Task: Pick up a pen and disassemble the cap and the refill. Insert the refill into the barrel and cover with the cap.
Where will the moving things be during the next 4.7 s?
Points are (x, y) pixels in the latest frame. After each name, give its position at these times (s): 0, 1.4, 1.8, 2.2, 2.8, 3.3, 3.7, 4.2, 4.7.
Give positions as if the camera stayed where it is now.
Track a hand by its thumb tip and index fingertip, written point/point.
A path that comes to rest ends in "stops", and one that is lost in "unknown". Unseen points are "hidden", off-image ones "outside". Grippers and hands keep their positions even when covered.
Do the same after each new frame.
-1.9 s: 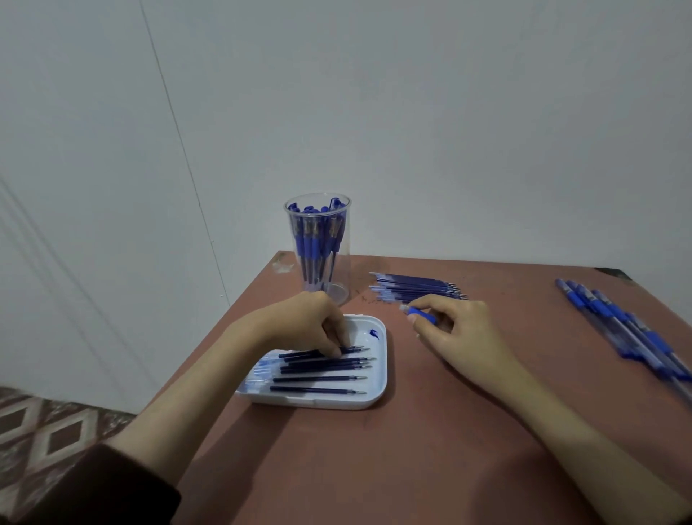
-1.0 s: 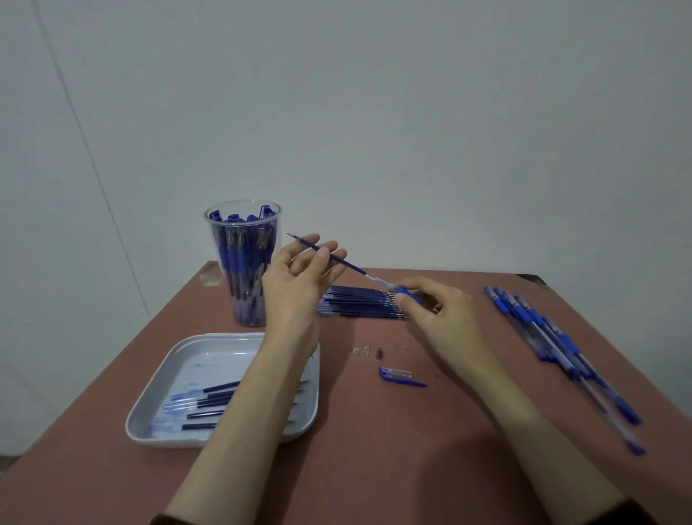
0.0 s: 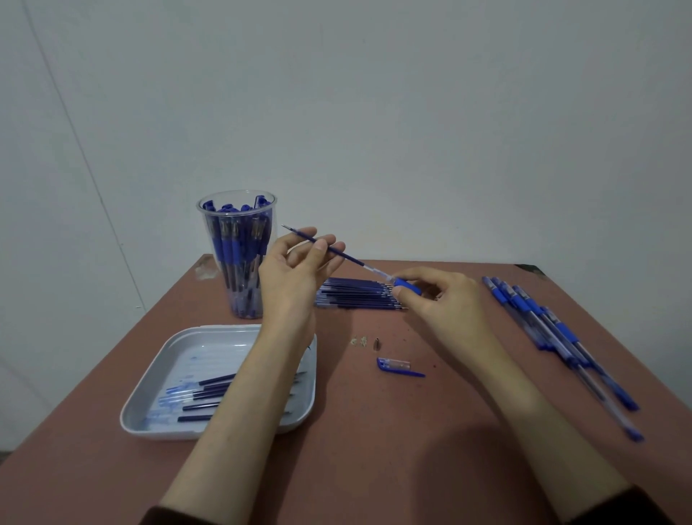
clear pen barrel with blue grip: (423, 296) (418, 288) (411, 292) (417, 293) (408, 305) (415, 299) (401, 315) (433, 304) (432, 288)
blue ink refill: (336, 252) (398, 264) hidden hidden hidden hidden hidden hidden hidden
small metal pen tip: (377, 344) hidden (366, 267) (376, 274) (377, 254) (392, 243) (374, 254) (416, 246) (393, 269)
clear pen cap with blue clip: (398, 368) (398, 368) (398, 368) (398, 368) (398, 368) (398, 368) (398, 368) (398, 368) (362, 296)
left hand: (322, 241)/(319, 231) (370, 274)/(373, 261) (368, 268)/(365, 247) (377, 274)/(374, 252) (390, 258)/(388, 258) (376, 250)/(384, 253) (387, 254)/(402, 261) (402, 292)/(396, 273) (373, 304)/(373, 292)
right hand: (396, 288)/(390, 281) (398, 274)/(390, 271) (386, 283)/(378, 277) (388, 283)/(382, 273) (387, 269)/(376, 275) (397, 261)/(388, 266) (384, 275)/(374, 284) (420, 259)/(404, 266) (403, 279)/(397, 275)

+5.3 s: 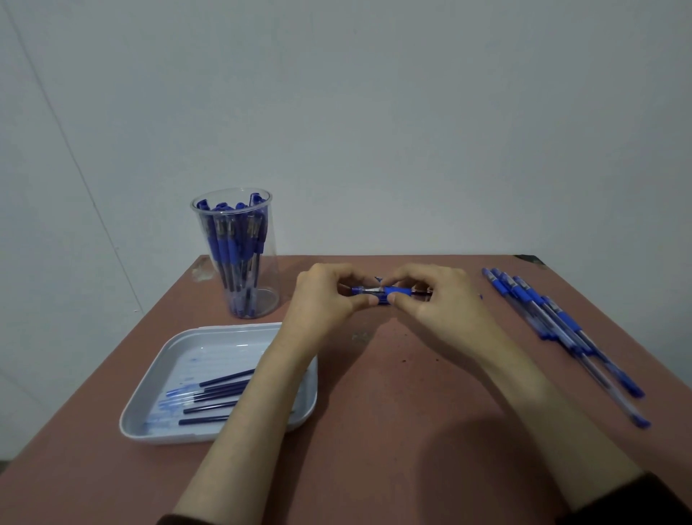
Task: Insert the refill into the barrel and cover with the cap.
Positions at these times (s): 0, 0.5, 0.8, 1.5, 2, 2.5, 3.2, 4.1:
clear pen barrel with blue grip: (419, 292) (412, 290) (371, 264) (239, 202) (235, 238) hidden hidden hidden
clear pen cap with blue clip: (361, 290) (363, 286) (332, 241) (235, 159) (227, 208) hidden hidden hidden
clear pen barrel with blue grip: hidden hidden hidden hidden hidden hidden (522, 305) (470, 268)
clear pen cap with blue clip: hidden hidden hidden hidden hidden hidden (497, 275) (425, 232)
left hand: (377, 299)/(379, 285) (374, 292)/(380, 281) (335, 255)/(333, 215) (258, 247)/(176, 183) (259, 246)/(179, 183) (252, 246)/(184, 187) (446, 302)/(454, 264) (410, 270)/(404, 232)
right hand: (392, 294)/(379, 286) (384, 291)/(382, 289) (352, 256)/(341, 244) (240, 184)/(220, 143) (227, 185)/(231, 217) (225, 187)/(220, 188) (501, 268)/(499, 265) (458, 259)/(461, 263)

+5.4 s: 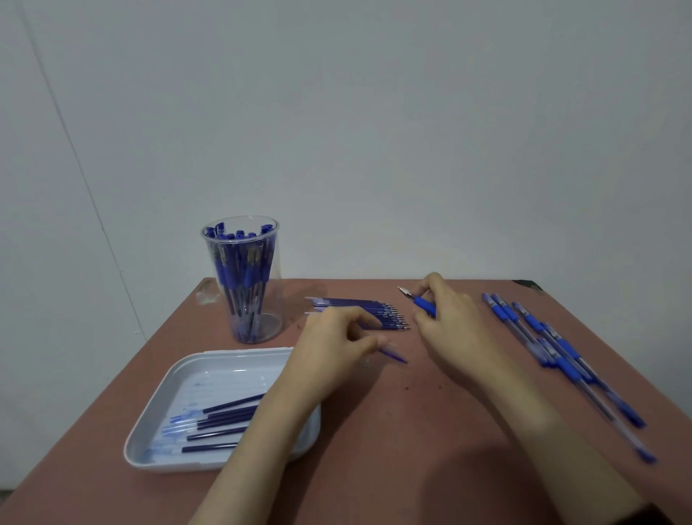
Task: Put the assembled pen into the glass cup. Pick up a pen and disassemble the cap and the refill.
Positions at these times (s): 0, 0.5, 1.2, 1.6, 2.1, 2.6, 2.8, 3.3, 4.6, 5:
clear pen barrel with blue grip: (440, 316) (414, 314) (394, 321) (398, 323) (420, 311) (417, 315) (403, 325) (404, 331) (414, 321) (372, 353)
clear pen cap with blue clip: (387, 351) (399, 388) stops
small metal pen tip: (405, 292) (383, 280) (360, 288) (359, 287) (365, 330) (370, 368) stops
blue ink refill: hidden hidden hidden hidden (397, 287) (389, 290) (377, 304) (357, 301) (359, 302) hidden
blue ink refill: (226, 406) (226, 406) (226, 406) (226, 406) (226, 406) (226, 406) (226, 406) (226, 406) (226, 406) (250, 399)
left hand: (386, 334)/(383, 330) (380, 305)/(382, 300) (359, 275)/(353, 269) (364, 291)/(358, 266) (373, 342)/(376, 336) (381, 337)/(384, 322) (372, 296)/(377, 294) (358, 300)/(358, 283) (353, 297)/(361, 295) (264, 387)/(273, 383)
right hand: (416, 307)/(411, 300) (393, 294)/(387, 297) (366, 301)/(360, 305) (370, 300)/(367, 309) (401, 291)/(399, 299) (392, 297)/(391, 304) (374, 306)/(372, 312) (373, 315)/(373, 319) (388, 304)/(390, 311) (342, 342)/(343, 345)

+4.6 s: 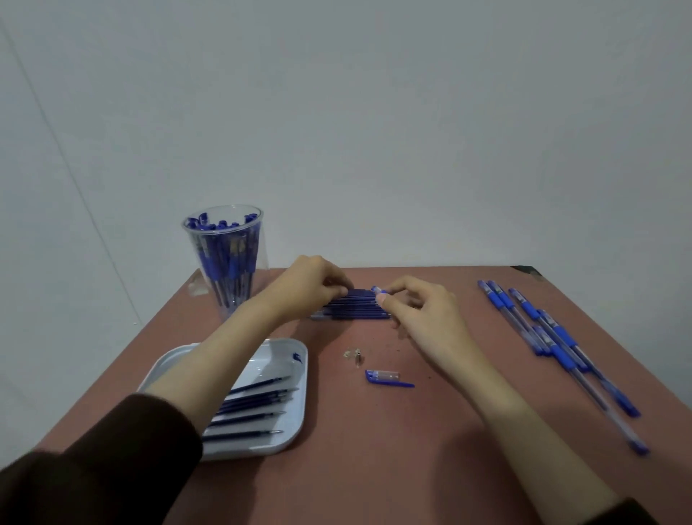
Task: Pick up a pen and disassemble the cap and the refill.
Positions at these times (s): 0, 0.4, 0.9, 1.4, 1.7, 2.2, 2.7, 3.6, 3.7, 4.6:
clear pen barrel with blue grip: (402, 311) (357, 344) (375, 328) (402, 311) (401, 310) (398, 306) (411, 304) (398, 306) (398, 304) (385, 328)
small metal pen tip: (359, 358) (359, 358) (359, 358) (359, 358) (359, 358) (359, 358) (356, 331) (350, 278) (357, 287) hidden
blue ink refill: (240, 389) (236, 390) (266, 305) (299, 263) (307, 268) (352, 281) (408, 294) hidden hidden hidden
left hand: (342, 287)/(351, 284) (249, 379)/(258, 374) (267, 300)/(286, 292) (296, 256)/(296, 248) (300, 260)/(302, 254) (353, 277)/(353, 275) (350, 341)/(380, 331) (348, 281)/(343, 258) (356, 287)/(349, 263) (363, 270)/(378, 276)
right hand: (376, 293)/(378, 300) (327, 333)/(328, 337) (346, 316)/(344, 325) (377, 301)/(373, 302) (375, 301)/(371, 302) (371, 295)/(365, 292) (403, 269)/(386, 266) (373, 296)/(366, 292) (374, 297)/(369, 295) (361, 291)/(357, 319)

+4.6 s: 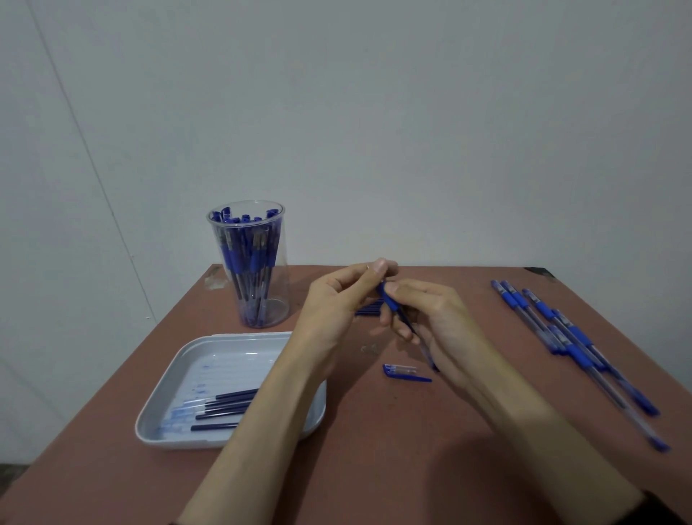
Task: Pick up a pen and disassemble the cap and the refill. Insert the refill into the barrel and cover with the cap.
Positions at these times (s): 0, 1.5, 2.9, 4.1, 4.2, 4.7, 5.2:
clear pen barrel with blue grip: (407, 322) (405, 312) (442, 312) (416, 302) (413, 299) (385, 280) (251, 143)
clear pen cap with blue clip: (404, 372) (404, 372) (400, 304) (372, 279) (371, 276) (353, 243) (248, 94)
small metal pen tip: hidden (371, 265) (419, 263) hidden hidden hidden hidden
left hand: (387, 264)/(400, 271) (379, 268)/(387, 269) (399, 289)/(399, 286) (370, 273)/(369, 272) (368, 268)/(367, 267) (337, 240)/(315, 209) (268, 253)/(191, 197)
right hand: (382, 285)/(378, 312) (385, 283)/(373, 296) (396, 292)/(396, 302) (393, 299)/(389, 298) (389, 298)/(386, 295) (365, 268)/(362, 262) (247, 127)/(255, 118)

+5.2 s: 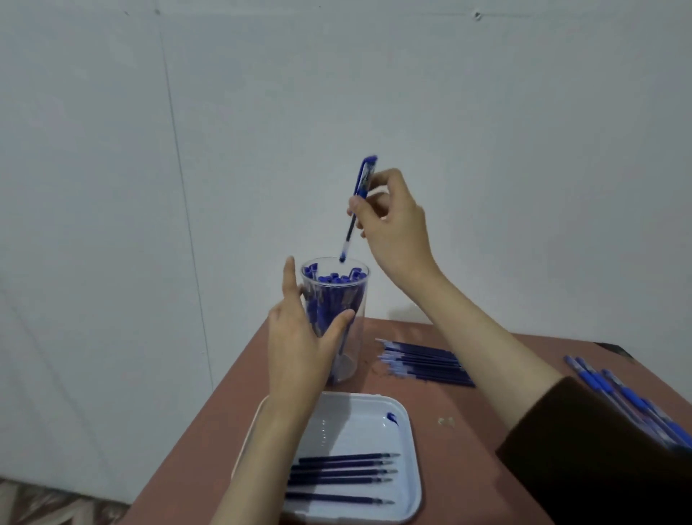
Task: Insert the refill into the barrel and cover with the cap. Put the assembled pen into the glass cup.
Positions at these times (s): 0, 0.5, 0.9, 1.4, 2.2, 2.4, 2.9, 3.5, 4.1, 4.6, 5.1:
clear pen barrel with blue grip: (356, 212) (331, 303) hidden hidden hidden hidden hidden hidden hidden hidden hidden
clear pen cap with blue clip: (367, 173) (331, 276) hidden hidden hidden hidden hidden hidden hidden hidden hidden
clear pen barrel with blue grip: (652, 410) (652, 410) hidden hidden outside (663, 391) (565, 406) (560, 411) (569, 416) (567, 412) (554, 399)
clear pen cap with blue clip: (613, 379) (613, 379) hidden hidden (687, 393) (586, 339) (479, 368) (467, 368) (465, 366) (456, 368) (497, 466)
left hand: (354, 312)/(291, 254) (353, 309)/(289, 254) (337, 305)/(307, 255) (528, 383)/(530, 331) (520, 385)/(520, 339) (504, 377)/(501, 334) (457, 353)/(464, 349) (457, 364)/(464, 353) (462, 354)/(465, 359) (452, 356)/(449, 353) (488, 397)/(481, 392)
right hand: (354, 198)/(363, 191) (321, 258)/(341, 297) (361, 245)/(354, 257) (594, 385)/(582, 385) (671, 398)/outside (575, 352)/(568, 345) (471, 362)/(454, 351) (470, 366)/(455, 357) (471, 368)/(459, 369) (489, 381)/(486, 362) (488, 360)/(480, 358)

